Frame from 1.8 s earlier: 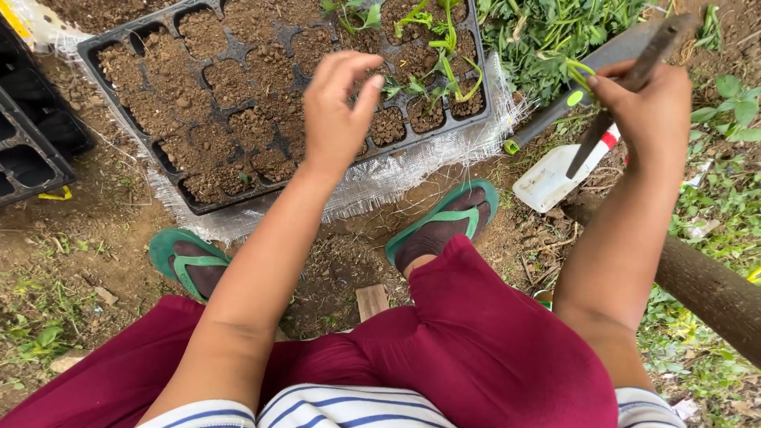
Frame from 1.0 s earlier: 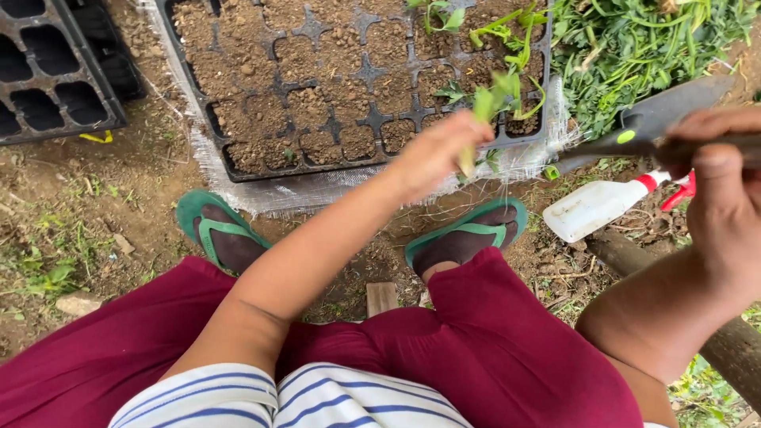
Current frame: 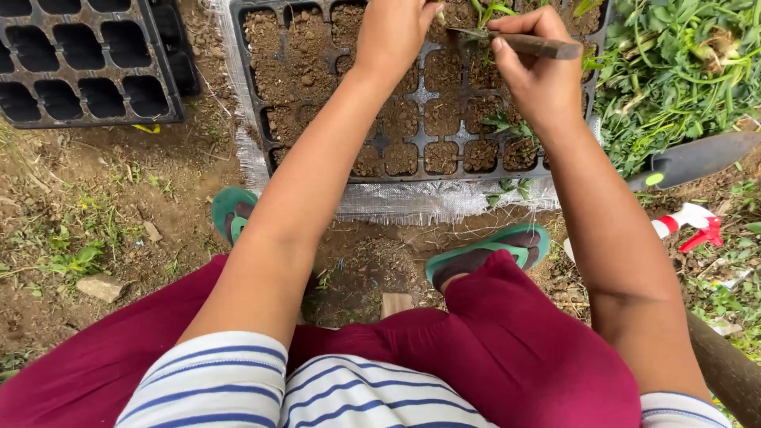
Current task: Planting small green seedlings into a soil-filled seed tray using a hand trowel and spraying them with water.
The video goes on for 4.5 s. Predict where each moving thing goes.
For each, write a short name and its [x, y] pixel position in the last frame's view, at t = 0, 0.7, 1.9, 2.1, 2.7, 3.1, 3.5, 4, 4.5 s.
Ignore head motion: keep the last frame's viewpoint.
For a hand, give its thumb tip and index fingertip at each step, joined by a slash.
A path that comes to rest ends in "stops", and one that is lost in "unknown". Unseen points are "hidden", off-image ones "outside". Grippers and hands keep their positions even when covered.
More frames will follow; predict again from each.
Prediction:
wooden-handled knife: [517, 43] [526, 56] [577, 84] [714, 144] [753, 238] [715, 212] [517, 137] [517, 118] [513, 124]
seedling with thick pale base: [446, 8] [452, 10] [452, 17] hidden hidden hidden [451, 30] stops
broad-leaved seedling: [509, 190] [509, 190] [509, 190] [509, 190] [524, 186] [454, 111] [415, 61] [441, 49] [443, 56]
right hand: [495, 42]/[505, 37] [505, 54]/[517, 50] [554, 79]/[564, 72] [706, 135]/[712, 130] outside [713, 206]/[717, 197] [503, 137]/[517, 131] [503, 117]/[516, 112] [499, 124]/[513, 119]

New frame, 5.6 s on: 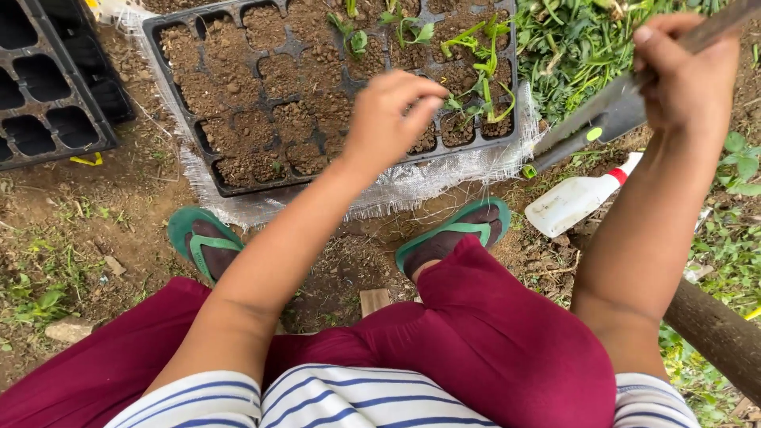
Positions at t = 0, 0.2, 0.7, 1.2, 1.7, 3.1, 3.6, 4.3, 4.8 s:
wooden-handled knife: [648, 75] [566, 110] [441, 140] [425, 131] [430, 137] [416, 140] [413, 134] [420, 135] [646, 80]
small leafy seedling: hidden [511, 90] [328, 69] [354, 74] [360, 80] [365, 91] [369, 96] [372, 94] [362, 87]
left hand: [437, 99]/[445, 93] [496, 118]/[501, 97] [347, 94]/[344, 81] [359, 92]/[356, 86] [359, 99]/[357, 81] [360, 109]/[360, 84] [364, 113]/[367, 87] [367, 109]/[369, 85] [352, 107]/[359, 82]
right hand: [630, 35]/[635, 38] [524, 100]/[531, 95] [423, 153]/[431, 133] [407, 139]/[417, 128] [411, 143]/[421, 131] [398, 146]/[409, 136] [396, 141]/[405, 131] [403, 139]/[408, 129] [677, 33]/[684, 45]

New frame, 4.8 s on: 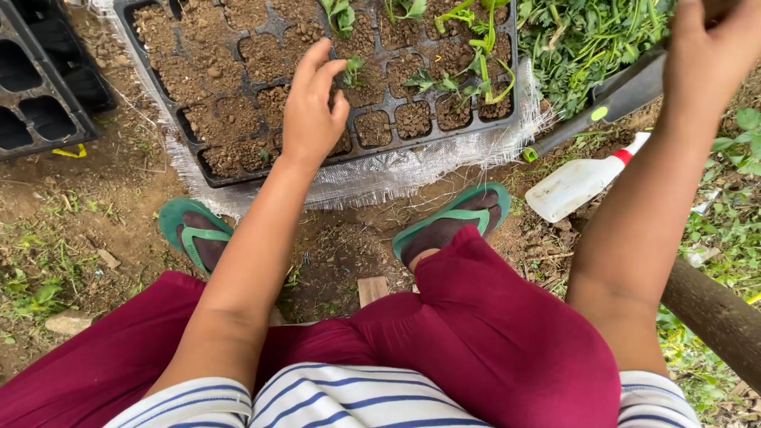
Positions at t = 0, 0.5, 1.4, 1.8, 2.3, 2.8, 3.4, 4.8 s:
wooden-handled knife: [654, 53] [627, 101] [560, 216] [474, 158] [437, 160] [428, 154] [427, 151] [419, 162]
thin forked seedling stem: hidden hidden [490, 177] [328, 109] [335, 133] [318, 132] [342, 129] [357, 142]
left hand: [339, 90]/[344, 62] [346, 85]/[359, 52] [498, 168]/[517, 176] [349, 106]/[363, 103] [337, 127]/[349, 124] [345, 132]/[356, 123] [357, 125]/[353, 130] [361, 126]/[368, 128]

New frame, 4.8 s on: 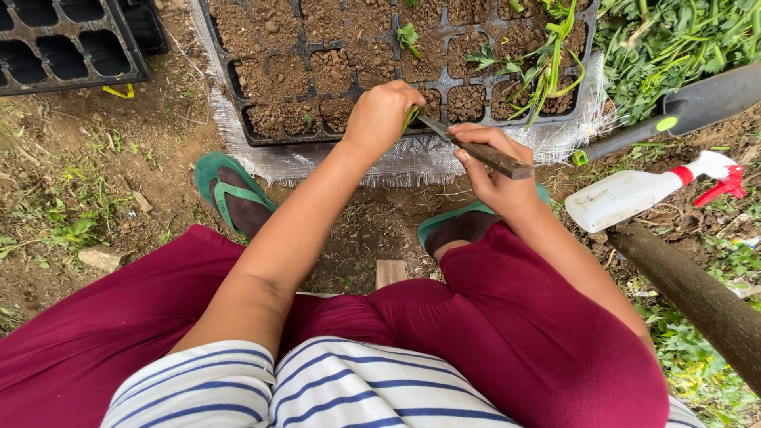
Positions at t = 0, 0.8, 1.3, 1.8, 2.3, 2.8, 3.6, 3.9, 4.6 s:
wooden-handled knife: [473, 145] [675, 137] [556, 124] [571, 179] [674, 136] [579, 114] [546, 91] [554, 82] [562, 66]
thin forked seedling stem: [411, 115] [454, 97] stops
long-stemmed seedling with roots: [545, 74] [545, 74] [545, 74] [549, 139] [427, 61] [412, 37] [473, 26] stops
left hand: [411, 101]/[418, 104] [395, 97]/[431, 71] [488, 150]/[517, 131] [521, 136]/[558, 128] [444, 68]/[453, 50] [415, 53]/[417, 25] [455, 40]/[453, 36] [459, 35]/[462, 29] [470, 27]/[463, 21]
right hand: [455, 148]/[455, 140] [661, 123]/[670, 120] [538, 119]/[544, 118] [546, 165]/[546, 162] [655, 134]/[644, 115] [563, 110]/[568, 93] [528, 91]/[544, 86] [535, 78]/[549, 72] [546, 63]/[558, 59]

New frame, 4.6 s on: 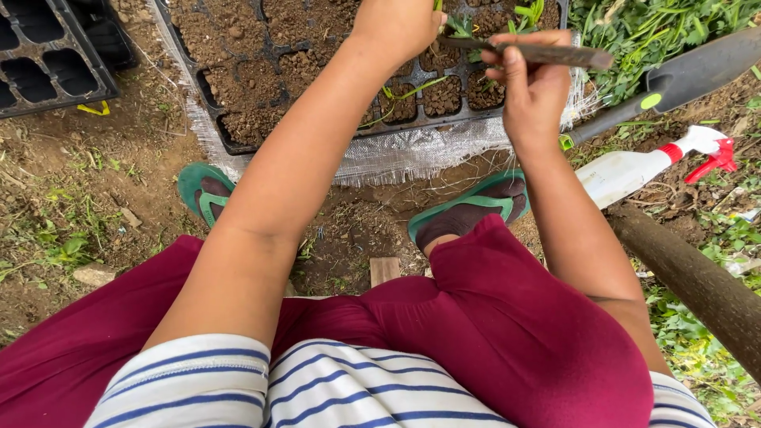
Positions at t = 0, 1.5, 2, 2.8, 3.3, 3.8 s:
wooden-handled knife: [527, 51] [515, 59] [505, 78] [505, 90] [513, 88] [736, 64]
long-stemmed seedling with roots: [439, 10] hidden hidden [451, 34] [453, 41] [445, 38]
right hand: [511, 49]/[522, 44] [490, 59]/[504, 51] [484, 77]/[497, 72] [486, 88]/[499, 80] [490, 88]/[504, 79] outside

